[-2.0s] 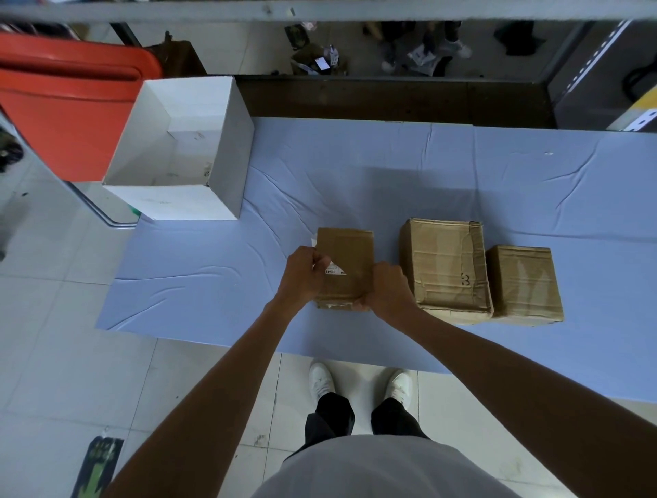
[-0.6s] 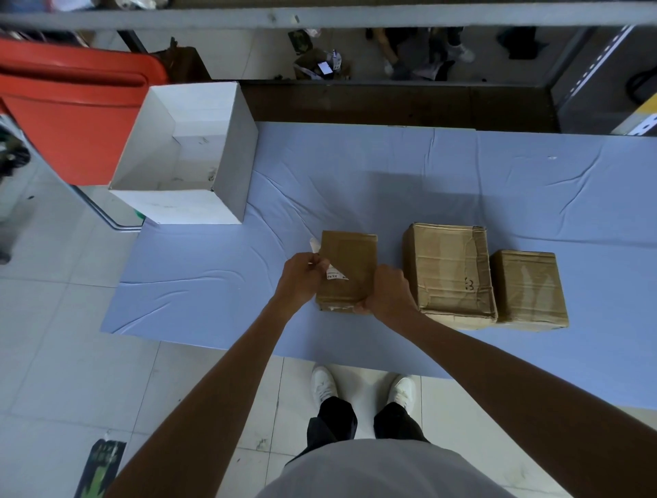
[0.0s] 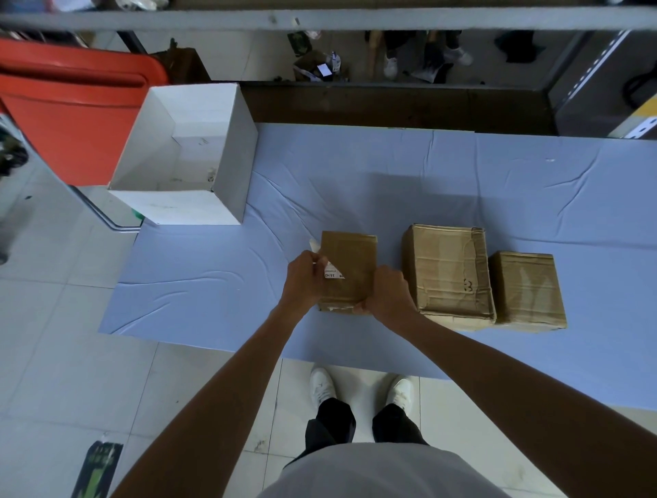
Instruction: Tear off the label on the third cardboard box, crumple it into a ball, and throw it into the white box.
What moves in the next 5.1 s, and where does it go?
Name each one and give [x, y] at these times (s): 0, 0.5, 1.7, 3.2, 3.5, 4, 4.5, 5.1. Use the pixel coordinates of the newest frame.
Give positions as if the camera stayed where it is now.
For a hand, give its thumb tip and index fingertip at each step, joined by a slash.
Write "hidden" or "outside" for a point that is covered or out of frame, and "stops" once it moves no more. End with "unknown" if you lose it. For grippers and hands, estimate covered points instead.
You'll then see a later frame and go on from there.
small brown cardboard box: [348, 271] [346, 270] [346, 256] [358, 273] [359, 274] [360, 277] [354, 276] [358, 270]
white paper label: [331, 269] [321, 254] [305, 242] [315, 258] [317, 259] [319, 261] [313, 259] [310, 253]
left hand: [320, 255]/[319, 260] [307, 244]/[307, 250] [321, 259]/[293, 242] [327, 273]/[307, 258] [327, 274]/[308, 259] [334, 277]/[309, 261] [331, 276]/[304, 259] [295, 253]/[279, 244]
right hand: [353, 310]/[373, 283] [351, 309]/[374, 281] [343, 272]/[372, 251] [366, 254]/[382, 236] [357, 272]/[386, 229] [351, 272]/[384, 233] [352, 270]/[375, 240] [375, 259]/[379, 242]

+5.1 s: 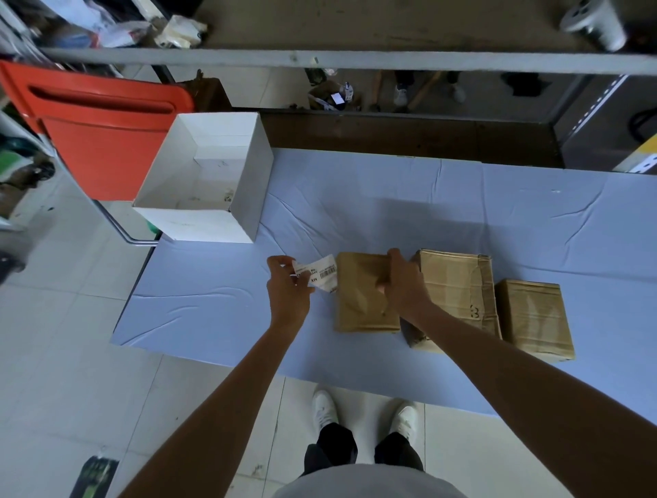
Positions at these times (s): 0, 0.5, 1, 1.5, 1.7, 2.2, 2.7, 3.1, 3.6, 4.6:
white paper label: [320, 273] [320, 272] [331, 260] [342, 255] [348, 258] [359, 249] [358, 241] [350, 252] [357, 256] [360, 248]
left hand: [306, 273]/[291, 263] [294, 268]/[288, 260] [312, 260]/[302, 252] [334, 264]/[329, 256] [344, 262]/[342, 258] [358, 252]/[357, 249] [353, 247]/[354, 247] [343, 249]/[345, 249] [356, 247]/[359, 244] [366, 246]/[353, 248]
right hand: [383, 282]/[388, 265] [383, 282]/[390, 263] [386, 283]/[392, 261] [343, 264]/[349, 253] [344, 262]/[350, 257] [359, 244]/[359, 253] [360, 240]/[356, 243] [355, 241]/[350, 247] [363, 246]/[364, 247] [353, 244]/[355, 246]

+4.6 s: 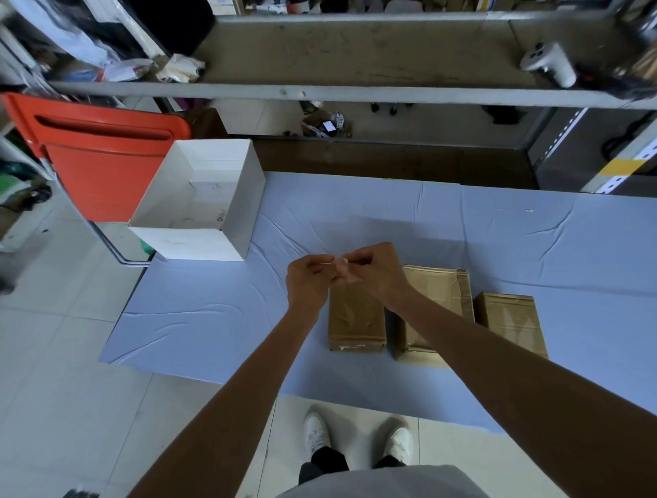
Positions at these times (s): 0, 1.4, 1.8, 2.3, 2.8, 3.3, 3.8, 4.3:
white paper label: [342, 263] [340, 251] [341, 261] [325, 260] [254, 250] [205, 210] [196, 190] hidden
left hand: [348, 261]/[336, 263] [342, 254]/[337, 251] [340, 267]/[340, 261] [328, 264]/[321, 261] [257, 250]/[251, 249] [206, 216]/[197, 211] [206, 190]/[198, 187] [209, 196]/[202, 192]
right hand: [335, 259]/[337, 261] [342, 255]/[343, 248] [343, 260]/[341, 257] [329, 256]/[326, 255] [256, 247]/[256, 247] [206, 205]/[212, 205] [222, 195]/[227, 197] [233, 197]/[238, 195]

